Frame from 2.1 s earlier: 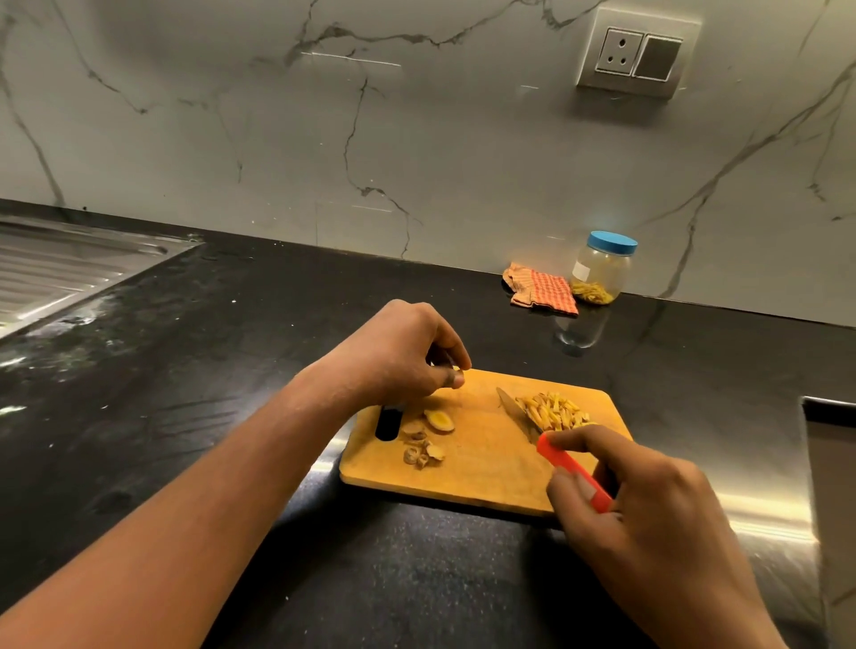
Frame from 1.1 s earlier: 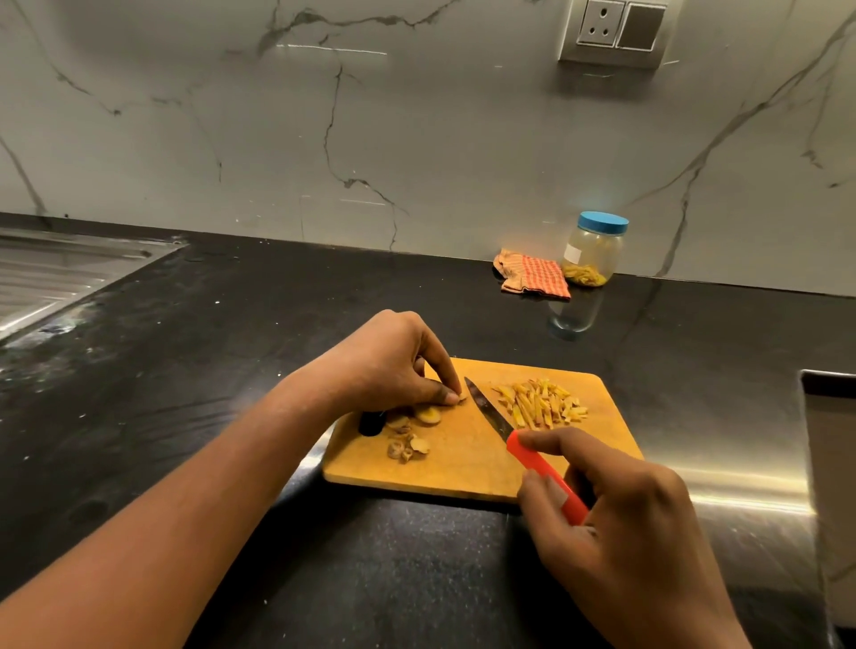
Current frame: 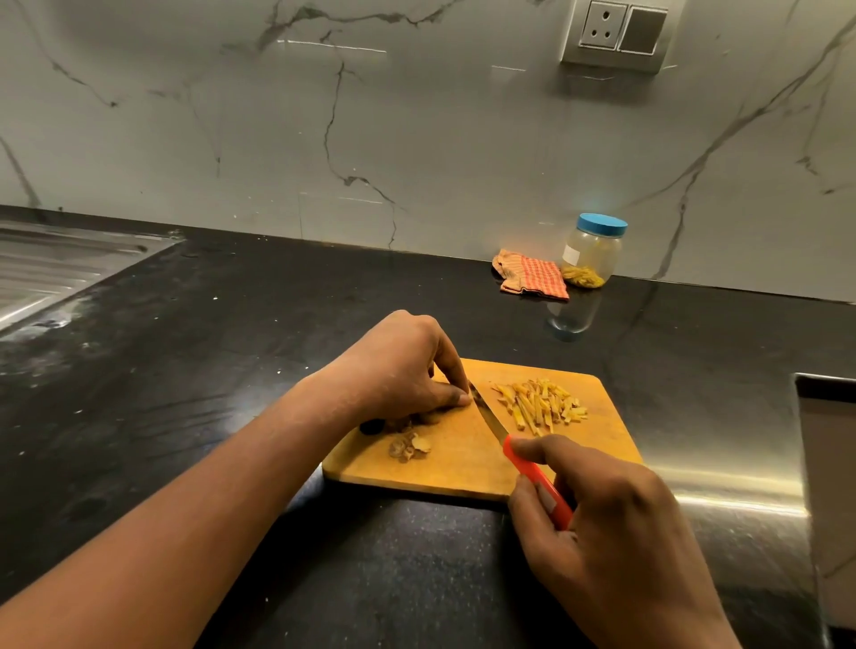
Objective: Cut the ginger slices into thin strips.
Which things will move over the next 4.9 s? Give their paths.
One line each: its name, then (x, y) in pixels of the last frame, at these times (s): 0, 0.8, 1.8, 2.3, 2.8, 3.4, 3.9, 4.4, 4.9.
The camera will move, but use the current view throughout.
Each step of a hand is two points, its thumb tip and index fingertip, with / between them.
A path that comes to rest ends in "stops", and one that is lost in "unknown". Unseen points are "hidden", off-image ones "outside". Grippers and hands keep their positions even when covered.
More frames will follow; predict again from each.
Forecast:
red-handled knife: (514, 450) (511, 443) (534, 443) (517, 448) (512, 452) (553, 458) (553, 463) (541, 465) (537, 466)
small ginger slice: (468, 397) (465, 397) (462, 401) (462, 401) (471, 405) (498, 420) (490, 419) (467, 401) (474, 401)
left hand: (471, 390)/(473, 386) (461, 393)/(472, 392) (458, 392)/(467, 390) (459, 394)/(469, 390) (474, 399)/(472, 391) (490, 416)/(518, 370) (490, 414)/(516, 368) (467, 387)/(480, 386) (477, 398)/(486, 390)
right hand: (507, 497)/(493, 455) (500, 488)/(492, 448) (535, 491)/(514, 451) (510, 495)/(500, 452) (502, 507)/(495, 461) (542, 506)/(527, 464) (544, 518)/(531, 474) (530, 524)/(519, 480) (525, 522)/(516, 476)

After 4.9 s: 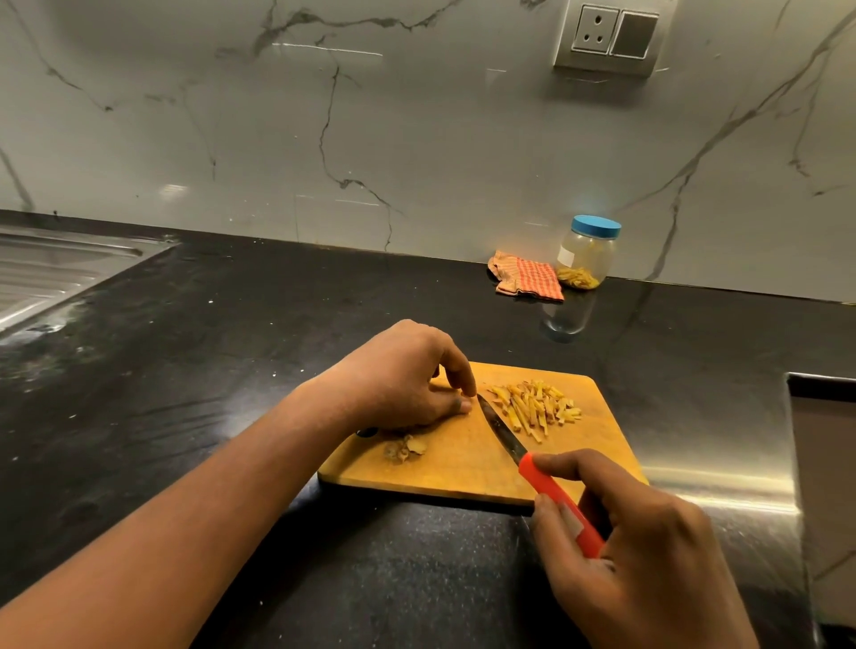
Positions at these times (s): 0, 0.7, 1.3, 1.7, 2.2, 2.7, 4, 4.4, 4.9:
red-handled knife: (531, 467) (535, 468) (533, 469) (529, 465) (534, 463) (540, 466) (526, 474) (550, 471) (545, 474)
small ginger slice: (469, 403) (451, 400) (439, 396) (453, 396) (468, 382) (474, 411) (459, 399) (481, 406) (482, 406)
left hand: (472, 399)/(481, 392) (456, 398)/(464, 399) (439, 394)/(460, 375) (455, 394)/(476, 361) (471, 385)/(496, 353) (468, 400)/(492, 376) (464, 396)/(483, 355) (476, 395)/(489, 394) (481, 395)/(492, 388)
right hand: (519, 523)/(510, 477) (524, 522)/(515, 474) (527, 525)/(515, 481) (517, 522)/(508, 474) (523, 514)/(515, 470) (531, 516)/(522, 470) (514, 526)/(503, 478) (537, 533)/(522, 487) (536, 531)/(520, 487)

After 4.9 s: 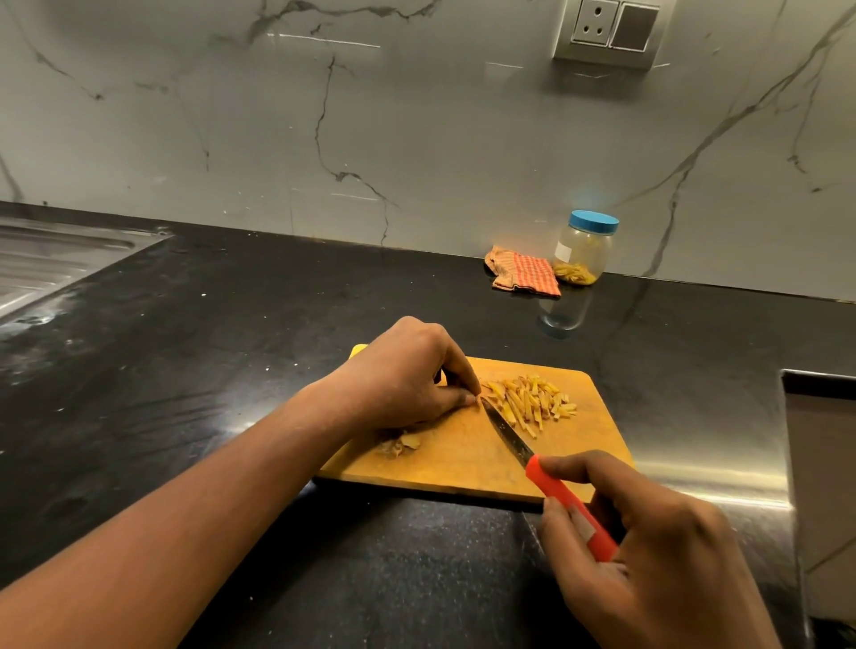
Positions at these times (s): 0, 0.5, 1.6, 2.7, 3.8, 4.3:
red-handled knife: (539, 470) (532, 468) (529, 464) (520, 465) (531, 454) (528, 451)
small ginger slice: (477, 401) (474, 403) (475, 401) (468, 392) (455, 385) (456, 391)
left hand: (476, 391)/(488, 383) (476, 391)/(486, 389) (471, 389)/(492, 395) (474, 386)/(476, 357) (453, 370)/(476, 367) (452, 368)/(473, 361)
right hand: (530, 527)/(514, 483) (521, 529)/(506, 483) (523, 520)/(502, 479) (512, 528)/(499, 473) (527, 505)/(507, 464) (522, 499)/(513, 457)

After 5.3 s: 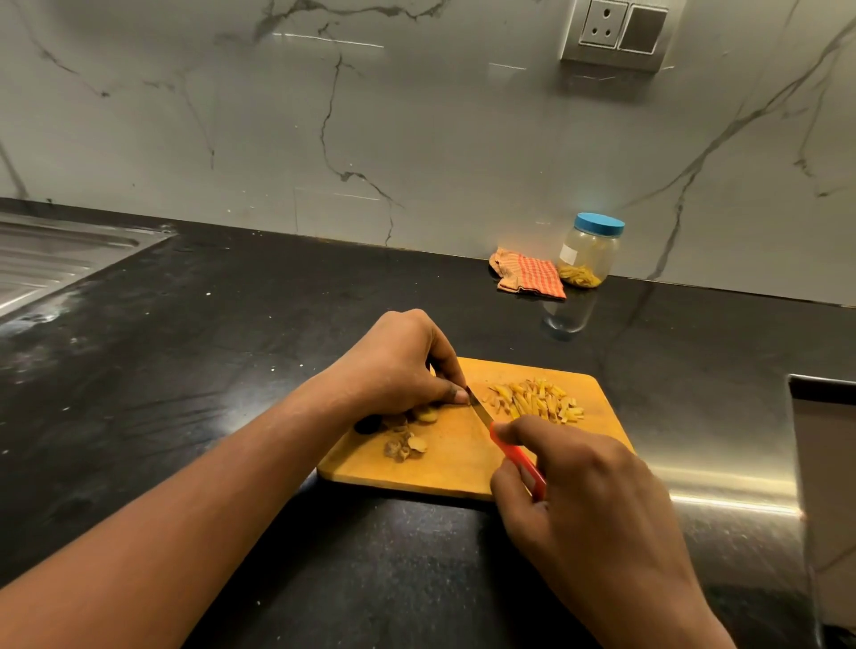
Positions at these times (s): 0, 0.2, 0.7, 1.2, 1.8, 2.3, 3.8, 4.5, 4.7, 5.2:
red-handled knife: (500, 436) (513, 449) (516, 443) (513, 447) (508, 446) (499, 438) (527, 450) stops
large oval ginger slice: (425, 413) (425, 413) (425, 413) (425, 413) (425, 413) (425, 413) (427, 413) (452, 396) (452, 402) (459, 404)
left hand: (471, 389)/(468, 386) (471, 390)/(468, 387) (463, 389)/(461, 384) (445, 385)/(489, 324) (451, 388)/(490, 325) (454, 389)/(493, 332) (430, 410)/(437, 399) (460, 379)/(472, 367) (450, 378)/(463, 369) (458, 402)/(465, 393)
right hand: (483, 467)/(480, 432) (493, 478)/(482, 439) (509, 484)/(496, 447) (506, 491)/(492, 451) (498, 493)/(482, 457) (484, 471)/(471, 435) (522, 495)/(518, 459) (526, 497)/(524, 462) (525, 503)/(521, 466) (524, 503)/(512, 458)

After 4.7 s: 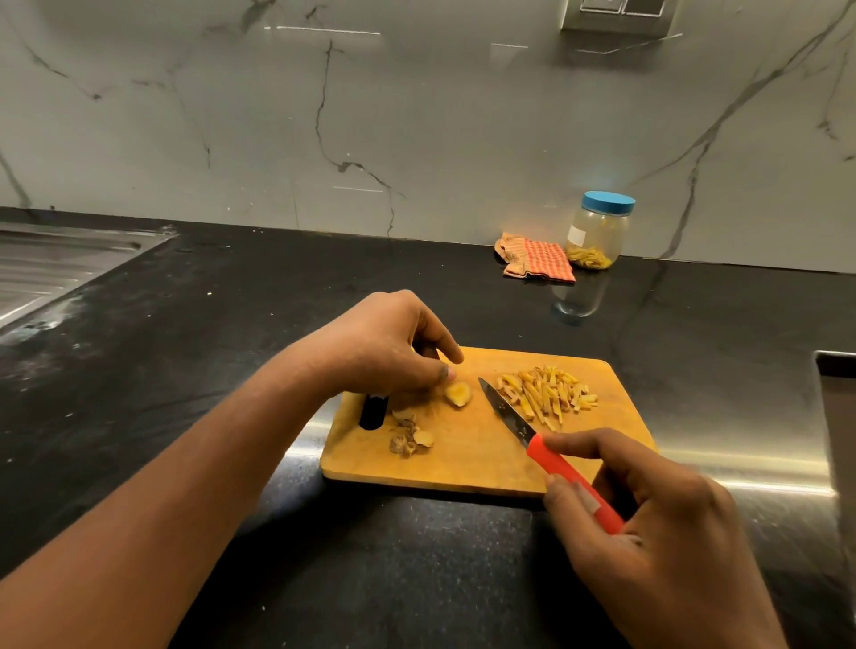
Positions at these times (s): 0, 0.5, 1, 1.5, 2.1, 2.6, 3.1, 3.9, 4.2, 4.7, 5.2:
red-handled knife: (540, 448) (537, 444) (528, 450) (504, 434) (523, 440) (505, 437) (518, 455) (507, 445) (495, 433) (509, 456) (508, 446)
left hand: (456, 369)/(468, 359) (465, 393)/(472, 383) (469, 392)/(474, 384) (468, 391)/(471, 382) (464, 389)/(468, 382) stops
right hand: (537, 496)/(531, 459) (535, 497)/(521, 451) (523, 506)/(505, 454) (489, 504)/(482, 452) (518, 501)/(494, 458) (495, 499)/(483, 452) (514, 520)/(494, 474) (494, 515)/(478, 462) (480, 506)/(475, 450) (499, 532)/(484, 473) (497, 514)/(479, 466)

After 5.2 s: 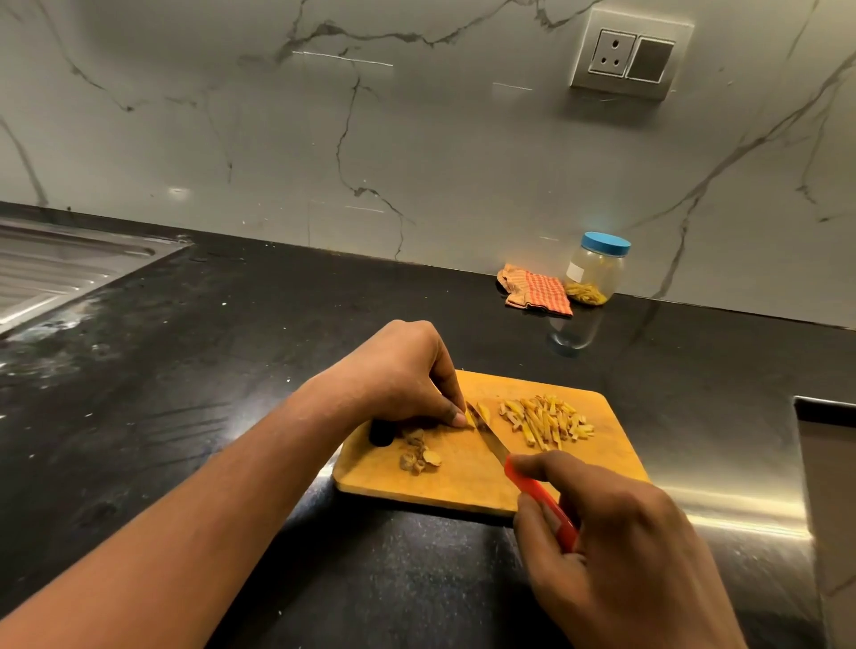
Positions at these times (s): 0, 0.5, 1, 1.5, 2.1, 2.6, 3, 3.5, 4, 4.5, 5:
red-handled knife: (515, 468) (506, 460) (523, 473) (510, 465) (514, 477) (508, 467) (503, 464) (533, 492) (501, 478) (517, 466) (513, 472)
left hand: (471, 412)/(468, 404) (470, 412)/(470, 405) (471, 413)/(466, 407) (467, 410)/(468, 405) (469, 411)/(463, 407) (463, 410)/(462, 407) (464, 412)/(466, 393) (465, 410)/(476, 399) (432, 390)/(450, 381) (411, 440)/(442, 428) (418, 434)/(429, 421)
right hand: (504, 532)/(487, 486) (495, 496)/(479, 454) (518, 531)/(497, 496) (493, 504)/(474, 461) (501, 520)/(477, 480) (498, 534)/(476, 497) (488, 477)/(472, 429) (544, 577)/(519, 537) (497, 543)/(478, 499) (512, 516)/(501, 479) (514, 518)/(504, 478)

